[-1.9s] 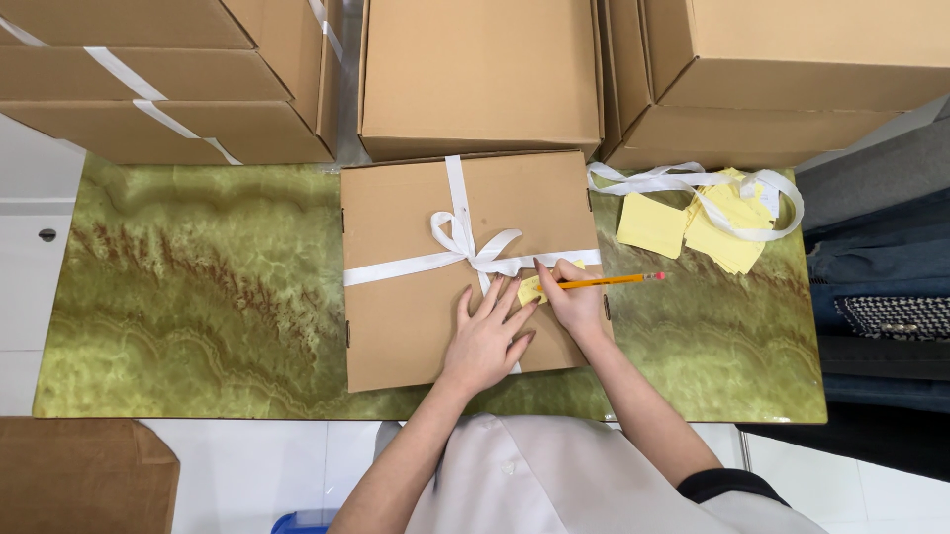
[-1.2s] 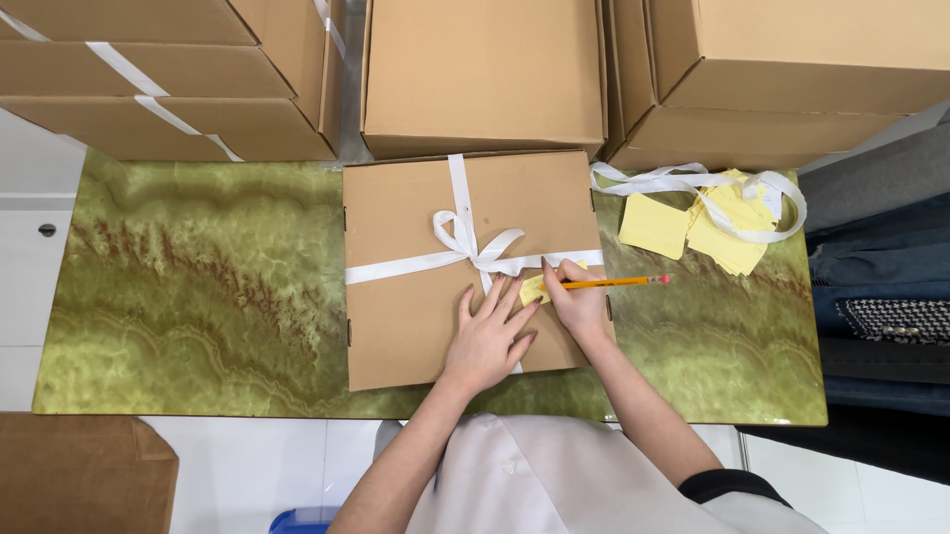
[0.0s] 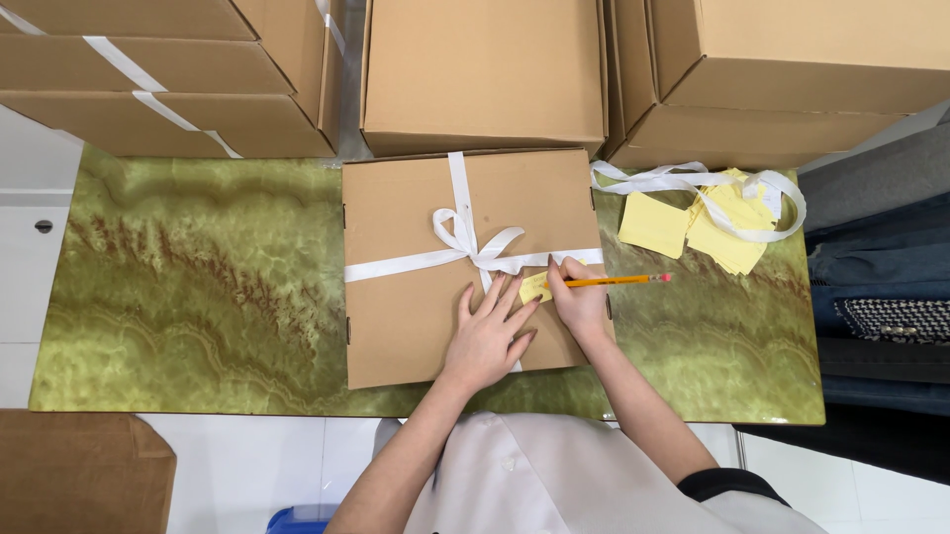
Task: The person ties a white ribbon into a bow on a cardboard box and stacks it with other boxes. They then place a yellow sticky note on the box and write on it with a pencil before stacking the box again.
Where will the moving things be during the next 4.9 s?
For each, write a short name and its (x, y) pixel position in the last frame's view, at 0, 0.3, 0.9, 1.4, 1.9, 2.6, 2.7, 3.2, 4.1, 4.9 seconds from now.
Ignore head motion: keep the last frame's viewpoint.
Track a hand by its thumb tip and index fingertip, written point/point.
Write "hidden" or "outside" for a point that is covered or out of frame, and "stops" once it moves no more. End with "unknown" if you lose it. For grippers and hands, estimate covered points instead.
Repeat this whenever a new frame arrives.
yellow pencil: (613, 280) (618, 281) (614, 282) (616, 279) (617, 280) (618, 278) (618, 278) (650, 267) (634, 268) (642, 252)
folded yellow note: (542, 286) (542, 286) (542, 286) (542, 286) (542, 286) (542, 286) (542, 286) (542, 286) (542, 286) (561, 287)
right hand: (551, 263)/(562, 291) (554, 261)/(562, 288) (556, 261)/(565, 289) (558, 265)/(567, 292) (560, 265)/(567, 290) (563, 264)/(570, 290) (564, 263)/(570, 291) (586, 249)/(589, 274) (627, 282)/(643, 280) (583, 291)/(586, 270)

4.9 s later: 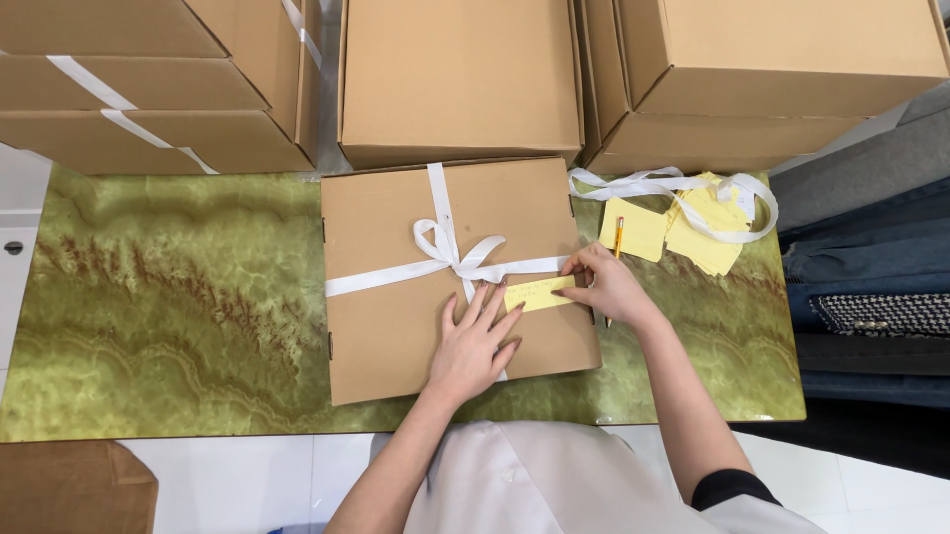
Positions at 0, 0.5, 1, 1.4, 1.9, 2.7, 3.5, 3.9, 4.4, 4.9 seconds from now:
folded yellow note: (540, 294) (543, 302) (544, 301) (544, 303) (555, 292) (555, 236) (531, 241) (534, 249) (531, 254) (527, 254)
left hand: (517, 342)/(521, 310) (516, 342)/(521, 308) (517, 340)/(521, 308) (517, 340)/(521, 308) (516, 329)/(519, 300) (515, 274)/(503, 256) (516, 264)/(510, 263) (507, 266)/(511, 259) (506, 270)/(505, 262) (512, 287)/(517, 264)
right hand: (565, 296)/(567, 275) (560, 304)/(562, 286) (562, 313)/(569, 292) (563, 311)/(564, 295) (578, 295)/(577, 288) (578, 242)/(577, 233) (553, 244)/(548, 239) (554, 253)/(547, 249) (548, 258)/(545, 255) (546, 261)/(543, 254)

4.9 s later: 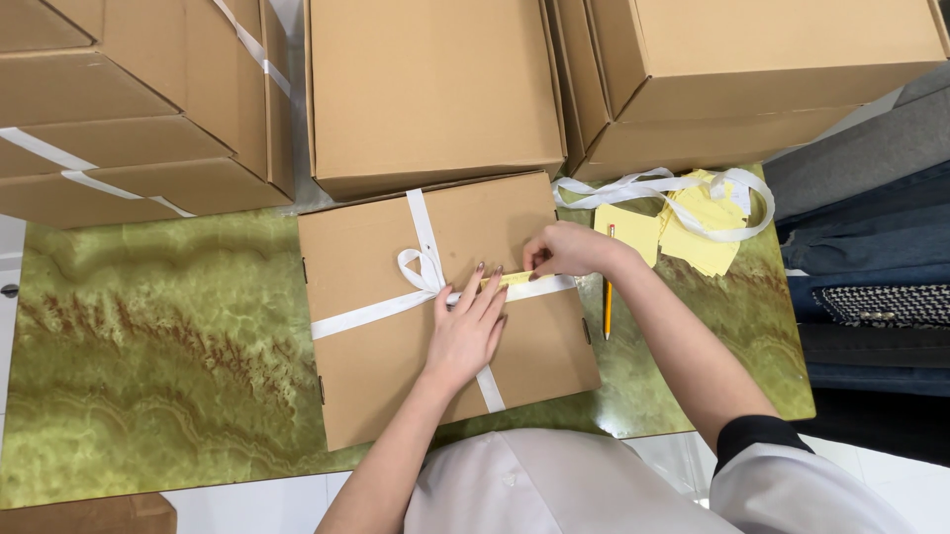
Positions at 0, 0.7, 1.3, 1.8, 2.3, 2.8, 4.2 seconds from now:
cardboard box with white ribbon bow: (444, 306) (444, 306) (444, 306) (444, 306) (450, 303) (450, 304) (340, 386)
folded yellow note: (515, 277) (516, 276) (515, 278) (515, 278) (515, 278) (513, 282) (396, 364)
left hand: (501, 315)/(504, 290) (507, 323)/(508, 291) (513, 330)/(507, 282) (467, 317)/(445, 270) (342, 387)/(329, 373) (342, 393)/(327, 365) outside/(200, 500)
right hand: (535, 282)/(531, 275) (525, 301)/(515, 277) (541, 296)/(552, 257) (557, 290)/(580, 254) (563, 320)/(558, 310) (569, 329)/(563, 311) (447, 421)/(490, 362)

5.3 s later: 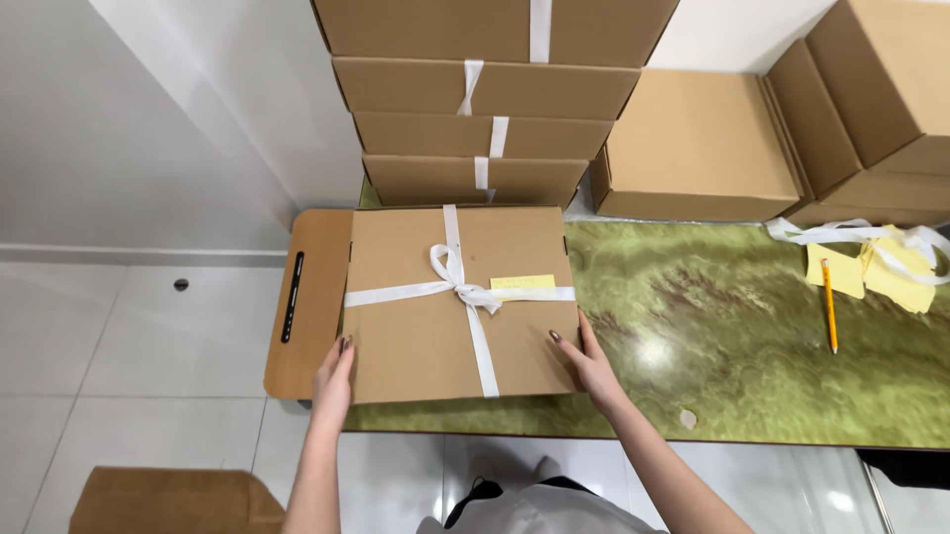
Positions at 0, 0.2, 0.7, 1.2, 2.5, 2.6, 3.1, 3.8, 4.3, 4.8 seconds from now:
cardboard box with white ribbon bow: (462, 300) (459, 298) (410, 298) stops
cardboard box with white ribbon bow: (497, 27) (497, 27) (497, 27) outside (511, 48) (522, 75) (602, 236) (635, 431) (613, 443) (791, 435)
left hand: (352, 338)/(343, 336) (338, 334)/(341, 333) (259, 52)/(264, 65) outside (311, 82)/(303, 72) (314, 119)/(310, 101) (403, 427)/(355, 319) outside/(412, 514) outside/(430, 493) (675, 528)/(626, 471)
right hand: (545, 334)/(576, 310) (561, 335)/(570, 306) (674, 71)/(705, 68) outside (702, 134)/(709, 67) (718, 162)/(727, 89) (820, 296)/(823, 198) (856, 505)/(846, 393) outside/(803, 437) outside

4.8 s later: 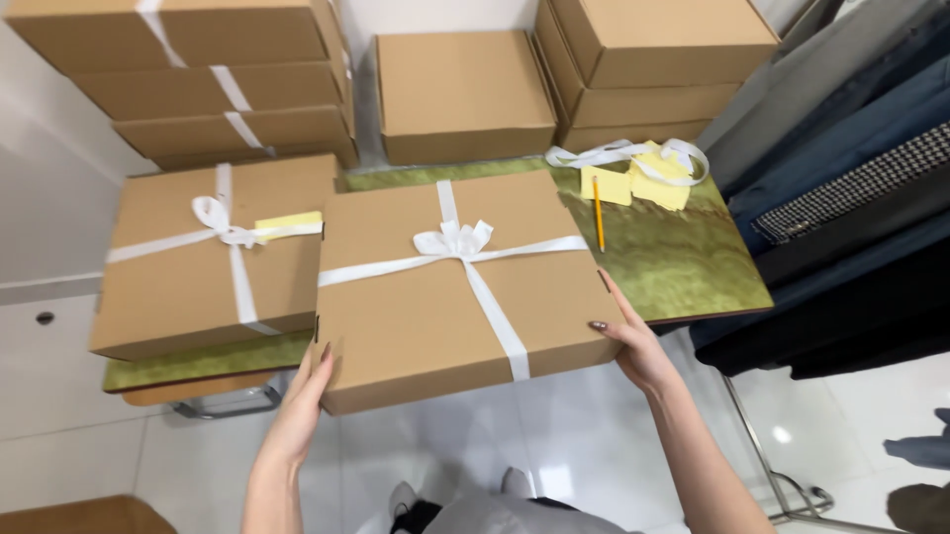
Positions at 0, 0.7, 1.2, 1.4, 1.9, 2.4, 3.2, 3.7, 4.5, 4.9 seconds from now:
cardboard box with white ribbon bow: (459, 279) (509, 239) (488, 215) (485, 216) (495, 215) stops
yellow pencil: (598, 214) (598, 214) (598, 214) (598, 214) (601, 218) (603, 217) (606, 201) (602, 209) (630, 182) (619, 186)
yellow sticky note pad: (606, 185) (606, 185) (606, 185) (606, 185) (606, 185) (606, 185) (606, 185) (602, 193) (612, 205) (606, 211)
left hand: (329, 353)/(326, 333) (413, 286)/(394, 279) (413, 253)/(390, 253) (432, 245)/(391, 243) (527, 211)/(505, 192) stops
right hand: (599, 327)/(600, 272) (619, 282)/(619, 246) (584, 251)/(592, 227) (582, 242)/(589, 230) (599, 231)/(613, 229) (612, 237)/(611, 235) (613, 217)/(613, 190) (611, 217)/(610, 198) (630, 198)/(640, 212) (623, 195)/(623, 189)

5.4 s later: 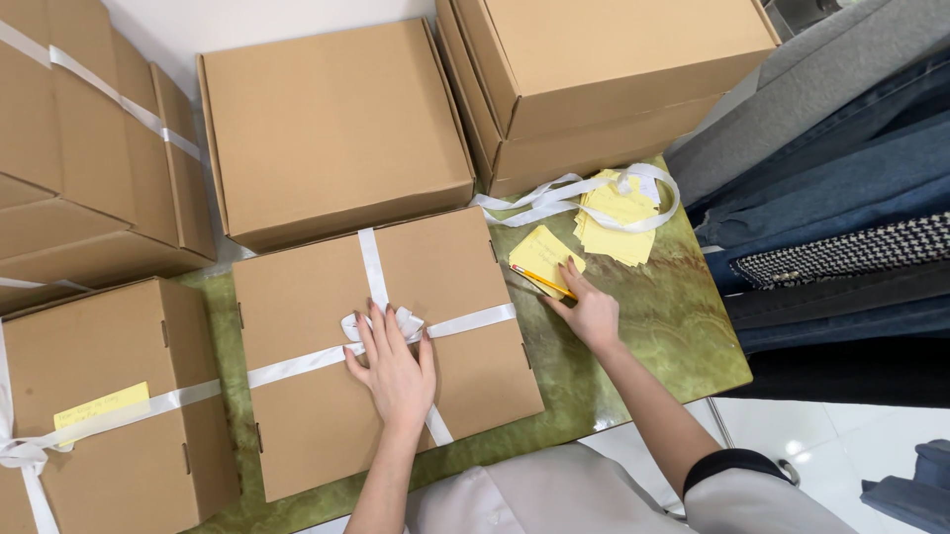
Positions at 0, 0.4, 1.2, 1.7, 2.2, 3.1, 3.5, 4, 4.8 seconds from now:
yellow pencil: (551, 288) (552, 290) (552, 293) (555, 289) (555, 289) (573, 254) (602, 231) (639, 225) (488, 319)
square yellow sticky note: hidden hidden hidden hidden hidden (554, 254) (567, 234) (602, 219) (442, 326)
left hand: (425, 333)/(391, 311) (425, 334)/(392, 311) (423, 336)/(389, 312) (424, 336)/(390, 313) (424, 336)/(390, 313) (559, 304)/(559, 277) (568, 310)/(548, 277) (569, 261)/(563, 266) (431, 311)/(426, 303)
right hand: (545, 298)/(559, 266) (549, 297)/(560, 268) (562, 299)/(555, 275) (554, 295)/(558, 276) (556, 295)/(559, 276) (572, 272)/(573, 271) (591, 246)/(594, 252) (621, 238)/(624, 240) (481, 336)/(485, 325)

